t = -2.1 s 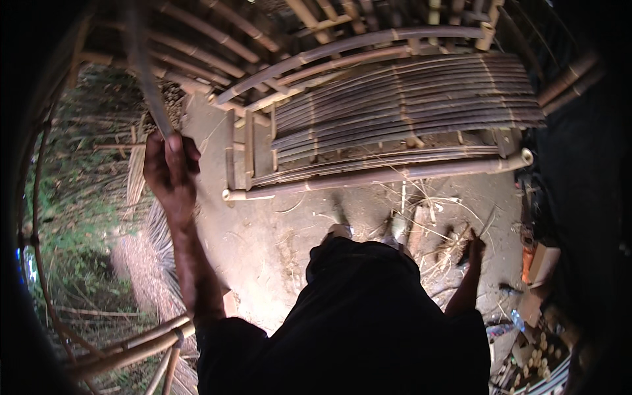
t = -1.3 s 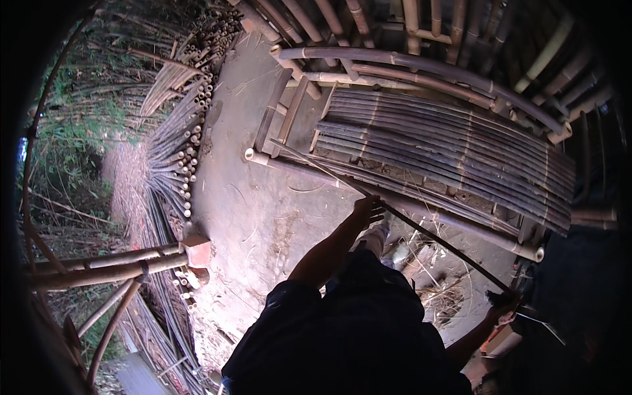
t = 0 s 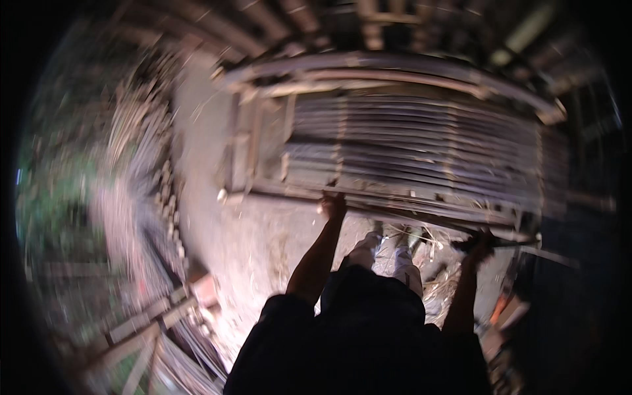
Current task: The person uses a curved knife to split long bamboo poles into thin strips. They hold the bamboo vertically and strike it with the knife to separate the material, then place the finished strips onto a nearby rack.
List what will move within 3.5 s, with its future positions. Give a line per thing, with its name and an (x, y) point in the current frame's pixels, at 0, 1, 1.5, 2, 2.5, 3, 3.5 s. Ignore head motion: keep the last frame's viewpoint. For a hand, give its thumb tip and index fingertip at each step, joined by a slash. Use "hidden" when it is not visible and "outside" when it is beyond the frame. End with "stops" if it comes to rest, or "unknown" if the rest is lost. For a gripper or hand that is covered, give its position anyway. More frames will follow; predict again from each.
curved knife with black handle: (494, 244) (433, 217) (434, 230) (429, 252) (435, 274) (467, 275) (522, 231)
thin bamboo strip: (405, 219) (424, 206) (423, 209) (425, 206) hidden hidden hidden
left hand: (343, 193)/(335, 189) (386, 213)/(375, 197) (387, 222)/(396, 204) (407, 212)/(404, 198) (414, 291)/(415, 288) (379, 200)/(370, 187) (375, 196)/(363, 185)
right hand: (485, 230)/(483, 228) (451, 201)/(448, 209) (453, 216)/(447, 221) (419, 248)/(414, 249) (420, 276)/(419, 279) (452, 292)/(468, 283) (503, 231)/(508, 213)

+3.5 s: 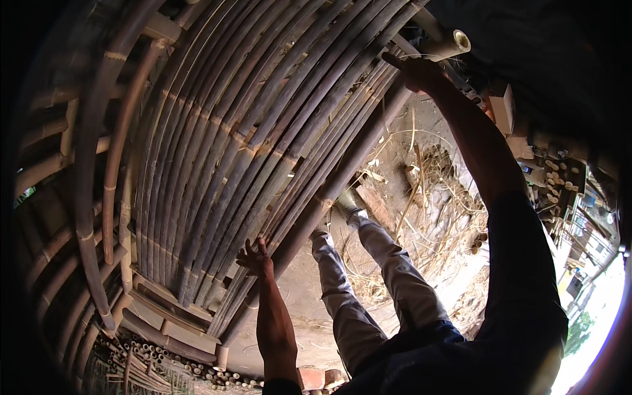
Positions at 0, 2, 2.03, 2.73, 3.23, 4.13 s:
curved knife with black handle: (434, 56) (573, 358) (541, 376) (479, 297) (479, 357) (491, 342)
right hand: (414, 84)/(393, 59) outside/(524, 386) outside/(521, 386) (461, 318)/(467, 310) (461, 373)/(474, 357) (481, 349)/(486, 341)

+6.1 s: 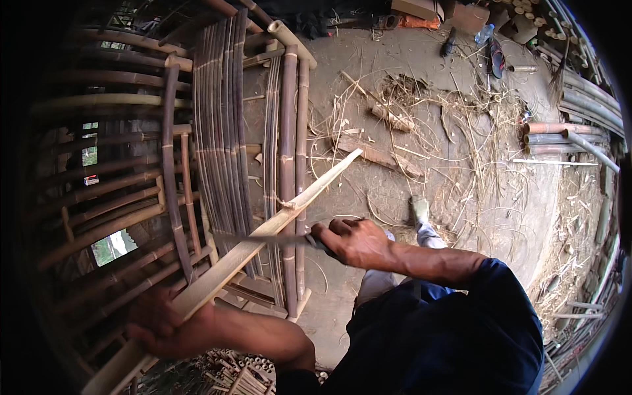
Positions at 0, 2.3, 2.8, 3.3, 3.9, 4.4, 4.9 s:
curved knife with black handle: (276, 240) (352, 165) (373, 163) (412, 209) (448, 234) (485, 250) (513, 251)
long bamboo slat: (247, 247) hidden hidden (265, 193) (44, 252) hidden hidden
right hand: (337, 230)/(326, 214) (364, 175)/(365, 173) (373, 176)/(372, 172) (413, 225)/(418, 228) (445, 247)/(448, 251) (476, 260)/(478, 265) (506, 264)/(507, 268)

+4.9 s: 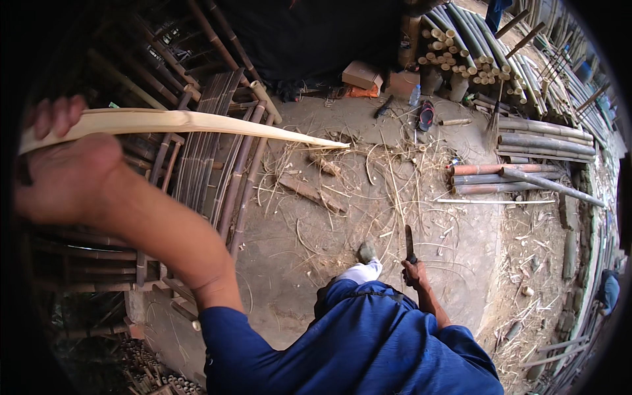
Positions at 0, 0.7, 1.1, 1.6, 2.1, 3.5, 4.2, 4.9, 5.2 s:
curved knife with black handle: (409, 247) (493, 51) (497, 133) (407, 146) (403, 191) (400, 166) (379, 175) (373, 187) (382, 177)
long bamboo slat: hidden (464, 107) (492, 120) (426, 257) (453, 332) (506, 277) (428, 305) (421, 313) (435, 302)
right hand: (403, 260)/(406, 265) (449, 140)/(453, 127) (476, 145)/(477, 131) (397, 225)/(406, 192) (418, 261)/(440, 224) (415, 219)/(431, 198) (400, 237)/(406, 222) (380, 202)/(384, 188) (389, 196)/(392, 187)

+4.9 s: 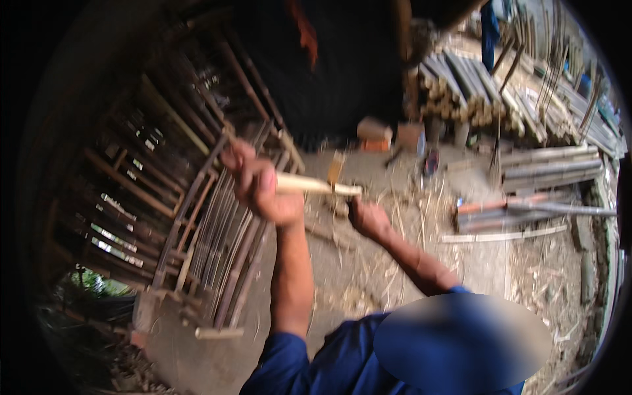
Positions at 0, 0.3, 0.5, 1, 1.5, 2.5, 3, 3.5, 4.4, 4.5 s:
curved knife with black handle: (346, 196) (360, 194) (328, 204) (333, 206) (363, 245) (397, 131) (401, 135) (407, 181) (378, 201) (375, 204)
long bamboo slat: (301, 185) (312, 183) (288, 201) (295, 206) (294, 187) (397, 169) (402, 173) (399, 180) (411, 172) (411, 175)
left hand: (263, 168)/(271, 177) (271, 178)/(274, 180) (253, 207)/(257, 206) (249, 234)/(255, 235) (239, 221)/(274, 211) (387, 130)/(401, 135) (386, 134)/(407, 125) (491, 115)/(485, 54) (400, 153)/(387, 143) (401, 157)/(387, 155)
right hand: (351, 206)/(355, 197) (366, 209)/(370, 203) (342, 219)/(349, 215) (342, 224)/(348, 218) (372, 255)/(374, 260) (414, 213)/(428, 169) (417, 215)/(431, 174) (418, 213)/(427, 200) (380, 229)/(387, 217) (376, 236)/(379, 228)

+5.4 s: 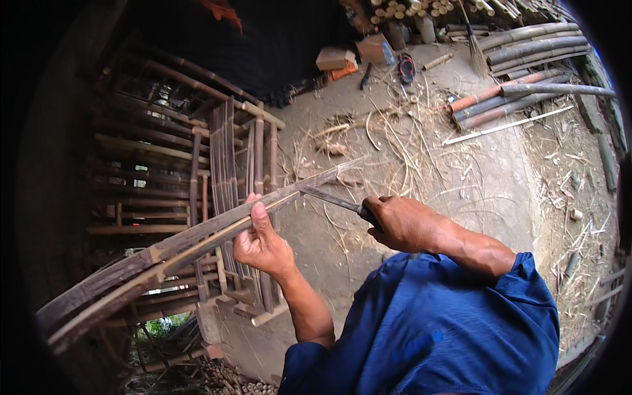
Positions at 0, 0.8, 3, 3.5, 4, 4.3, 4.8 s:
curved knife with black handle: (336, 200) (356, 174) (196, 218) (210, 169) (220, 178) (222, 171) (222, 163)
long bamboo slat: (237, 215) (231, 188) (181, 232) (186, 187) (218, 208) stops
thin bamboo strip: hidden (227, 159) (201, 237) (207, 178) (217, 182) (224, 177) (224, 174)
left hand: (257, 203)/(248, 195) (265, 153)/(263, 169) (84, 225)/(85, 229) (167, 205)/(166, 208) (197, 183)/(194, 185) (222, 191)/(231, 197) (221, 195)/(226, 197)
right hand: (375, 226)/(377, 213) (382, 184)/(384, 184) (207, 256)/(211, 252) (208, 187)/(214, 188) (217, 190)/(220, 194) (220, 193)/(228, 190) (227, 171)/(234, 167)

